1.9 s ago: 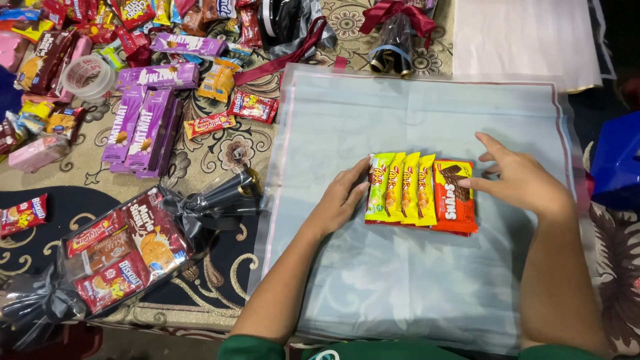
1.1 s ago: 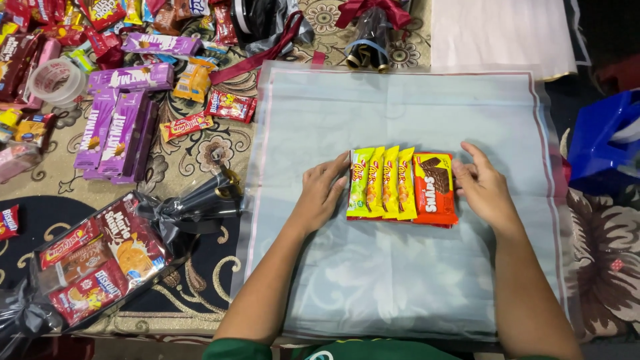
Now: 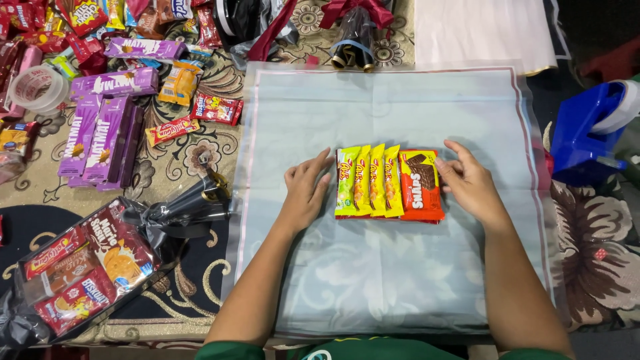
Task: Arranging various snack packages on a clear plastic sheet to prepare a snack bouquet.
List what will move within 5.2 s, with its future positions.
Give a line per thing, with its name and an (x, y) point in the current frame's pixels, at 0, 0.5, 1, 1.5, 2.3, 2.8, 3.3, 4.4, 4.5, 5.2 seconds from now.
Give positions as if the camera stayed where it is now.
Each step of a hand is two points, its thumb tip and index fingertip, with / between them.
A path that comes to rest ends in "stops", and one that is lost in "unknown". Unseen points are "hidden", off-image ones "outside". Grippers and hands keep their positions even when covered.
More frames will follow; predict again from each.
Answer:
strip of clear tape: hidden hidden hidden hidden hidden hidden (625, 184) (580, 231) (579, 232) (573, 226)
left hand: (328, 175)/(329, 149) (339, 185)/(341, 153) (317, 173)/(320, 150) (248, 162)/(251, 151) (563, 179)/(591, 154) (562, 191)/(604, 162) (553, 197)/(604, 162) (626, 173)/(611, 175) (623, 172)/(612, 175) (606, 179)/(607, 177)
right hand: (433, 159)/(443, 145) (433, 167)/(439, 150) (473, 151)/(485, 137) outside (614, 152)/(616, 152) (614, 147)/(620, 148) (620, 208)/(618, 210) (584, 284)/(583, 290) (581, 285)/(579, 290) (565, 285)/(565, 290)

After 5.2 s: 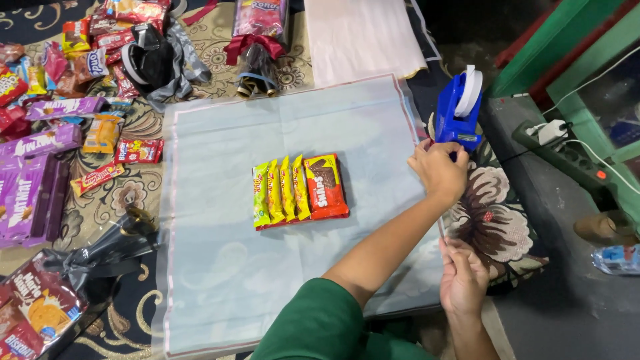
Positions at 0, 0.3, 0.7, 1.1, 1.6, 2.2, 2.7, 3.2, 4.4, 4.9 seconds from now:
strip of clear tape: (447, 197) (440, 190) (338, 184) (273, 180) (272, 175) (280, 172) (277, 173) (285, 175) (287, 183) (286, 183)
left hand: (461, 152)/(463, 150) (449, 135)/(451, 138) (299, 144)/(288, 136) (220, 173)/(179, 161) (214, 172)/(213, 170) (224, 173)/(220, 172) (221, 173)/(211, 170) (229, 175)/(227, 174) (235, 193)/(231, 195) (234, 194)/(233, 196)
right hand: (452, 249)/(450, 253) (447, 246)/(447, 244) (388, 220)/(388, 214) (327, 183)/(328, 156) (326, 172)/(328, 168) (335, 168)/(342, 152) (333, 169)/(337, 164) (337, 170)/(344, 151) (339, 177)/(346, 157) (338, 176)/(346, 157)

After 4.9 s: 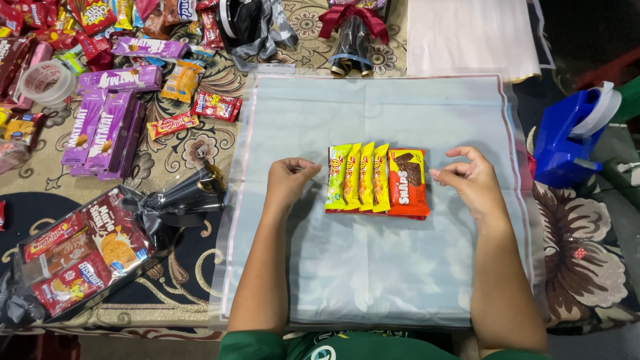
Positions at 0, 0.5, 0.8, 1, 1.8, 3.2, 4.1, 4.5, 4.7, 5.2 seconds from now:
left hand: (319, 171)/(315, 171) (319, 173)/(316, 174) (324, 174)/(322, 174) (325, 176)/(324, 176) (327, 176)/(326, 179) (405, 222)/(410, 187) (402, 219)/(408, 189) stops
right hand: (435, 175)/(447, 155) (434, 177)/(447, 157) (433, 181)/(439, 163) (434, 183)/(437, 164) (416, 184)/(429, 167) (416, 185)/(429, 168) (427, 184)/(426, 175) (428, 189)/(427, 176) (430, 182)/(432, 170) (423, 191)/(427, 174)

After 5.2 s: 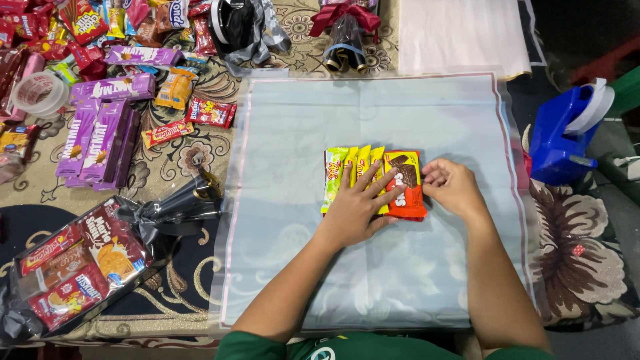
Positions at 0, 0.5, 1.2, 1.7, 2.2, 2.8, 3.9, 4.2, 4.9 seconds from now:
left hand: (397, 219)/(405, 189) (397, 220)/(405, 189) (402, 225)/(405, 188) (402, 227)/(394, 189) (401, 224)/(392, 192) (367, 193)/(372, 179) (336, 168)/(345, 153) (340, 169)/(352, 153) (340, 167)/(347, 154)
right hand: (421, 190)/(424, 173) (431, 176)/(433, 163) (402, 179)/(403, 166) (361, 186)/(348, 151) (362, 190)/(353, 149) (378, 178)/(353, 145) (372, 178)/(353, 144) (369, 179)/(352, 146) (367, 182)/(352, 147)

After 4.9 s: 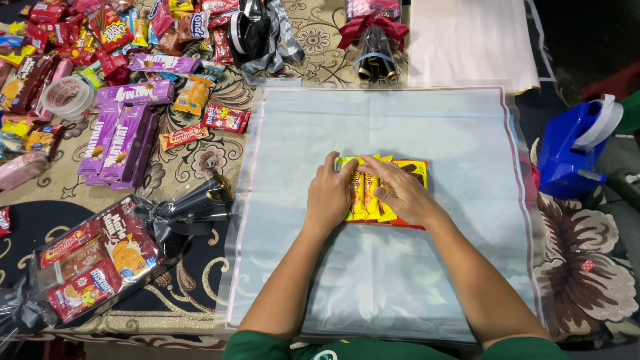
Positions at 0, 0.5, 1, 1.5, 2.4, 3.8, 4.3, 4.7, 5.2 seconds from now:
left hand: (348, 174)/(355, 162) (349, 175)/(354, 164) (356, 173)/(355, 161) (355, 170)/(352, 161) (360, 175)/(352, 162) (383, 202)/(386, 176) (402, 224)/(405, 198) stops
right hand: (374, 188)/(361, 154) (373, 188)/(360, 154) (400, 175)/(369, 148) (456, 147)/(405, 130) (471, 136)/(419, 129) (462, 131)/(417, 130) (461, 130)/(418, 130) (469, 132)/(424, 133) (493, 142)/(440, 123)

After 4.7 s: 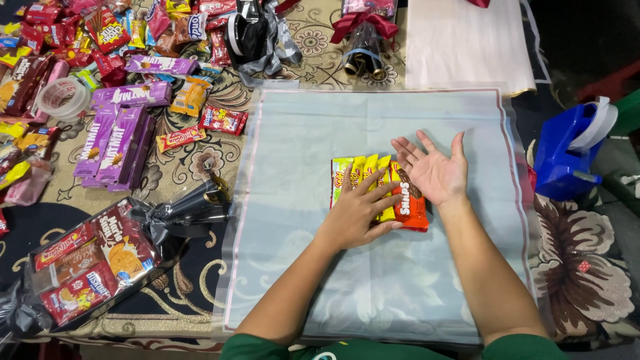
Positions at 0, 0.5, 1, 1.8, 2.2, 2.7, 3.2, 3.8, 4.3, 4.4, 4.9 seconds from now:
left hand: (400, 225)/(404, 199) (400, 227)/(402, 200) (387, 205)/(386, 177) (338, 167)/(348, 155) (342, 180)/(343, 158) (336, 195)/(339, 162) stops
right hand: (467, 132)/(422, 133) (490, 142)/(438, 123) (451, 137)/(441, 131) (402, 181)/(405, 163) (395, 206)/(402, 164) (396, 211)/(385, 179) (398, 214)/(385, 187) (394, 217)/(385, 195) (391, 220)/(385, 196) (391, 221)/(384, 195) (398, 220)/(388, 198)

